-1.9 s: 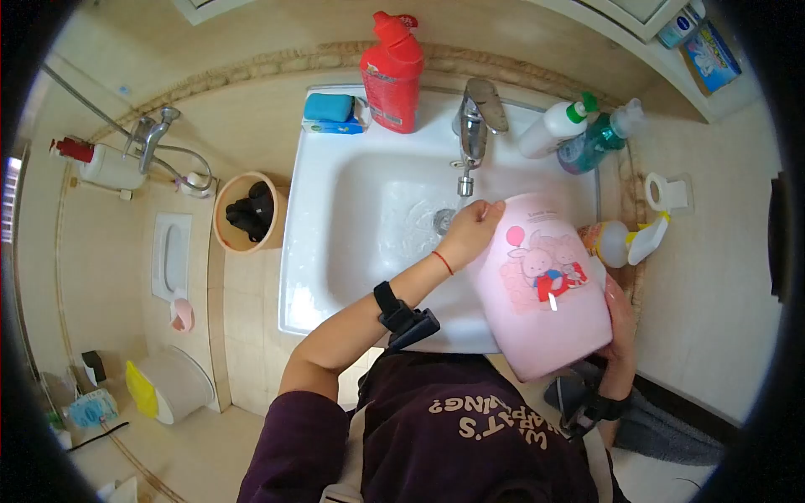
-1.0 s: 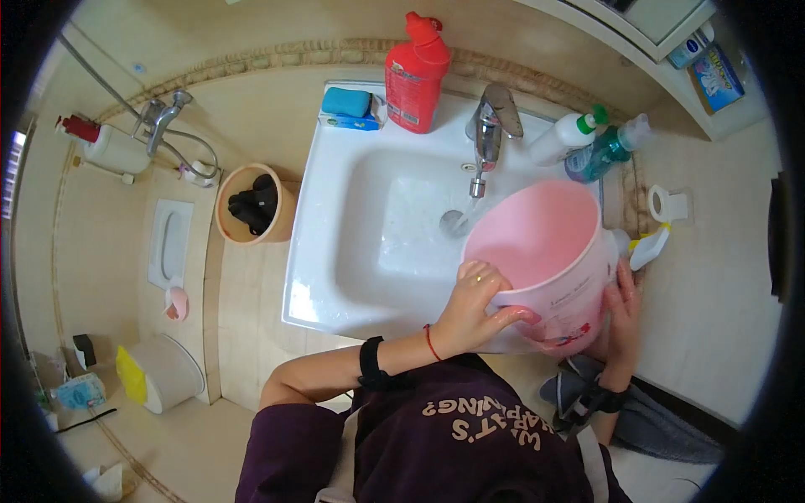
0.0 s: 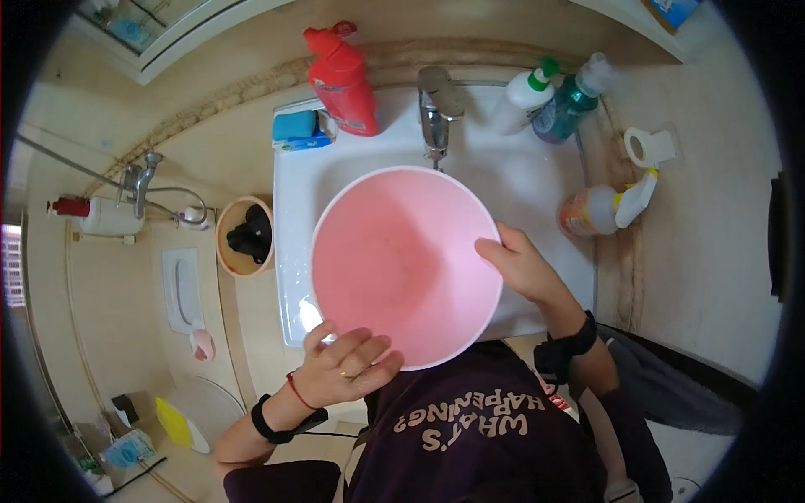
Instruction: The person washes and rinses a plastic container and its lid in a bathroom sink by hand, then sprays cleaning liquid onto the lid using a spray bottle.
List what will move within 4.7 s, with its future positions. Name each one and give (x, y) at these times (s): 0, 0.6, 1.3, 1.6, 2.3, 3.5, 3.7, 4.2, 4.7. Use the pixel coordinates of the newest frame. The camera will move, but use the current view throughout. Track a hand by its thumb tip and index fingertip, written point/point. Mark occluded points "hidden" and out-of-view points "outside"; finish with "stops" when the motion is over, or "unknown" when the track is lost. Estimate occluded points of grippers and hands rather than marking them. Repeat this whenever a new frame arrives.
pink plastic bucket with cartoon print: (406, 267) (419, 224) (408, 206) (418, 209) (446, 195) (412, 203) (412, 198) (419, 201) (423, 210)
left hand: (382, 357)/(393, 362) (442, 252)/(403, 195) (420, 259)/(406, 239) (419, 265)/(398, 246) (433, 198)/(397, 148) (365, 176)/(368, 137) (363, 166)/(367, 133) (365, 196)/(362, 156) (358, 200)/(360, 159)
right hand: (477, 245)/(465, 236) (463, 222)/(457, 227) (431, 233)/(430, 228) (468, 209)/(469, 209) (443, 221)/(426, 219) (421, 257)/(419, 259) (418, 254)/(415, 254) (417, 136)/(409, 122) (438, 96)/(434, 82)

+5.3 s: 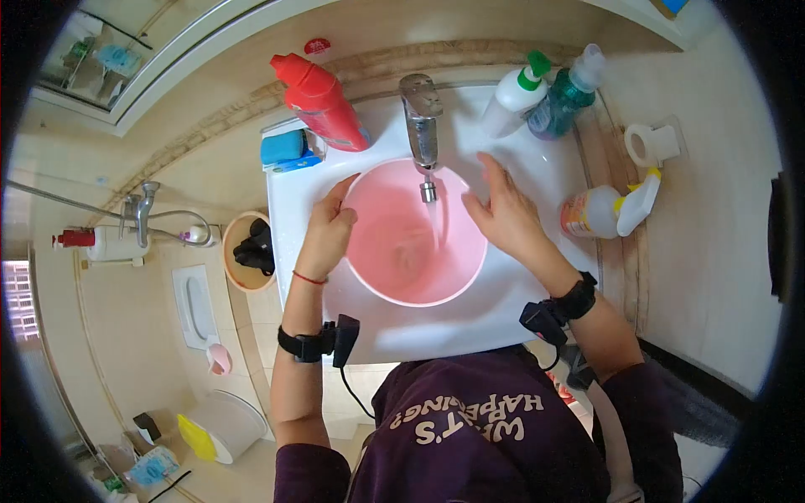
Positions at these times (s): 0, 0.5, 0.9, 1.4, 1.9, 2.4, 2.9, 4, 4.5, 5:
pink plastic bucket with cartoon print: (415, 234) (433, 229) (428, 244) (425, 258) (433, 254) (418, 251) (433, 248) (422, 283) (476, 274) (485, 276)
left hand: (354, 216)/(362, 179) (426, 285)/(401, 230) (414, 285)/(384, 240) (414, 280)/(385, 229) (404, 277)/(383, 231) (372, 282)/(348, 236) (394, 260)/(385, 215) (366, 360)/(337, 307) (441, 335)/(417, 303) (457, 352)/(438, 311)
right hand: (476, 194)/(481, 156) (487, 235)/(475, 213) (479, 254)/(470, 235) (484, 273)/(474, 265) (482, 209)/(495, 172) (452, 182)/(461, 147) (482, 256)/(471, 240) (484, 267)/(467, 255) (463, 249)/(465, 236) (437, 273)/(432, 268)

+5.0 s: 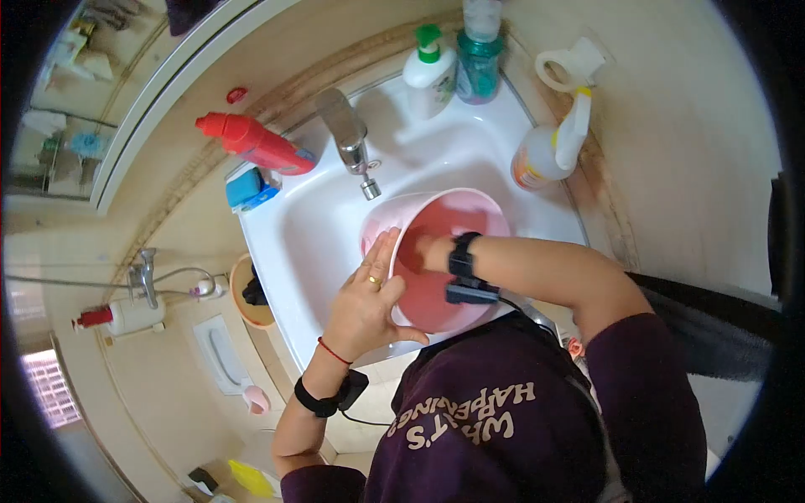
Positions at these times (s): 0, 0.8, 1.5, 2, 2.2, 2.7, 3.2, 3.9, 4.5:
pink plastic bucket with cartoon print: (430, 251) (438, 243) (453, 234) (452, 235) (450, 234) (453, 231) (456, 228) (462, 224) (464, 223)
left hand: (424, 333)/(391, 296) (423, 316)/(398, 286) (429, 309)/(399, 267) stops
right hand: (410, 263)/(406, 260) (398, 245)/(395, 243) (390, 259)/(388, 258) (398, 241)/(397, 241) (400, 223)/(398, 223) (373, 241)/(365, 235) (387, 248)/(381, 246) (380, 253)/(380, 258) (436, 207)/(425, 198)

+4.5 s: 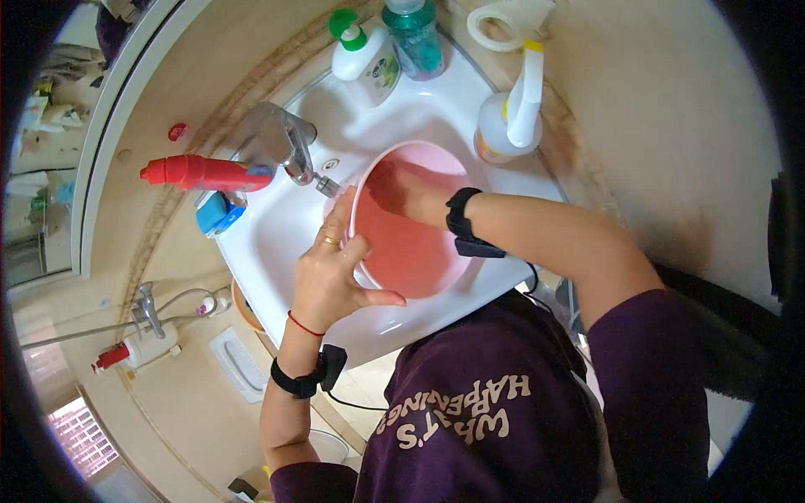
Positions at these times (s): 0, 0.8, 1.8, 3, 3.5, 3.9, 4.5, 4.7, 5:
pink plastic bucket with cartoon print: (413, 221) (408, 214) (387, 227) (369, 245) (368, 239) (371, 240) (376, 241) (384, 235) (387, 232)
small white cleaning cloth: hidden (411, 142) hidden hidden hidden hidden (398, 182) (411, 207) (430, 175)
left hand: (404, 297)/(361, 256) (411, 288)/(370, 243) (389, 304)/(353, 268) (374, 315)/(338, 284) (383, 313)/(345, 277) unknown
right hand: (401, 197)/(390, 189) (416, 143)/(408, 134) (353, 254)/(350, 251) (362, 240)/(358, 232) (361, 262)/(357, 257) (376, 224)/(373, 219) (396, 173)/(385, 169) (407, 196)/(402, 186) (458, 220)/(469, 191)

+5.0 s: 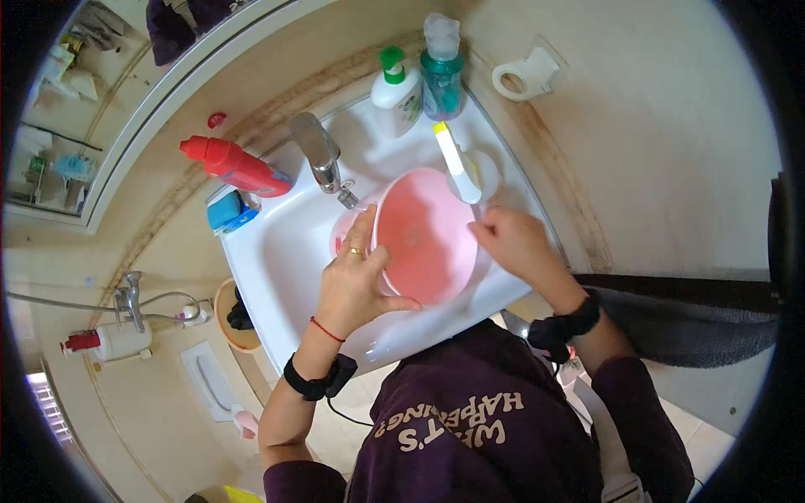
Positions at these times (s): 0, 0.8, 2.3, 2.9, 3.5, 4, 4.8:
pink plastic bucket with cartoon print: (413, 236) (408, 248) (334, 296) (323, 288) (400, 275) (390, 275) (340, 291)
spray bottle with white and yellow trigger: (469, 174) (477, 96) (467, 94) stops
small white cleaning cloth: (447, 197) (492, 137) (391, 225) (446, 214) (461, 210) (478, 205) (441, 221)
left hand: (415, 307)/(385, 263) (392, 314)/(365, 283) (361, 338)/(333, 327) (337, 336)/(315, 341) (334, 326)/(351, 322) (314, 317)/(368, 302) (266, 352)/(279, 330)
right hand: (470, 235)/(480, 213) (475, 137)/(510, 106) (387, 227)/(383, 213) (435, 199)/(431, 201) (452, 204)/(460, 217) (427, 184)/(452, 202) (407, 197)/(416, 217)

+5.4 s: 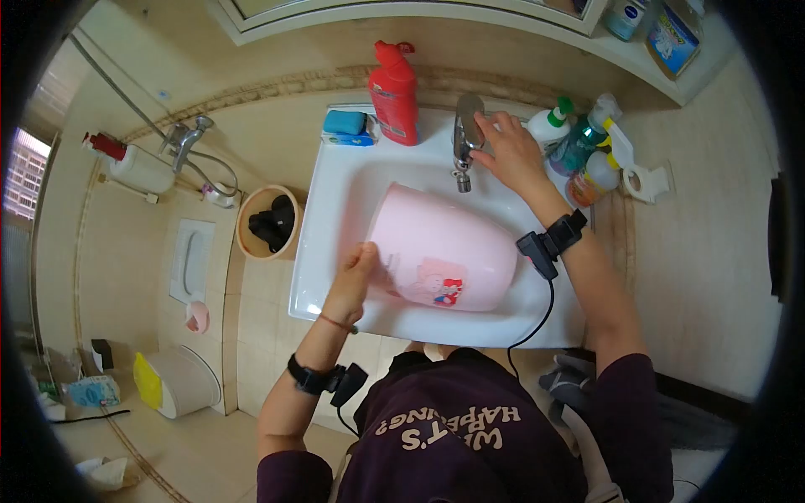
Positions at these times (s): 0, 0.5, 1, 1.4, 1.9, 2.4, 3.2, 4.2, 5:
pink plastic bucket with cartoon print: (441, 251) (473, 227) (464, 242) (499, 261) (465, 255) (466, 251) (475, 253) (467, 253) (464, 255)
chrome faucet lever: (470, 119) (471, 107) (471, 108) (471, 108) (470, 107) (460, 106) (472, 107) (462, 109) (469, 112)
left hand: (370, 243)/(379, 246) (428, 209)/(433, 219) (407, 209)/(417, 217) (441, 232)/(453, 242) (405, 226)/(420, 234) (425, 223)/(436, 233) (431, 229)/(441, 237) (428, 232)/(441, 241) (427, 240)/(440, 248)
right hand: (479, 151)/(484, 119) (478, 127)/(487, 110) (539, 232)/(536, 243) (576, 258)/(567, 268) (485, 135)/(490, 106) (457, 116)/(463, 117) (482, 125)/(476, 105) (455, 118)/(468, 115) (475, 142)/(467, 119)

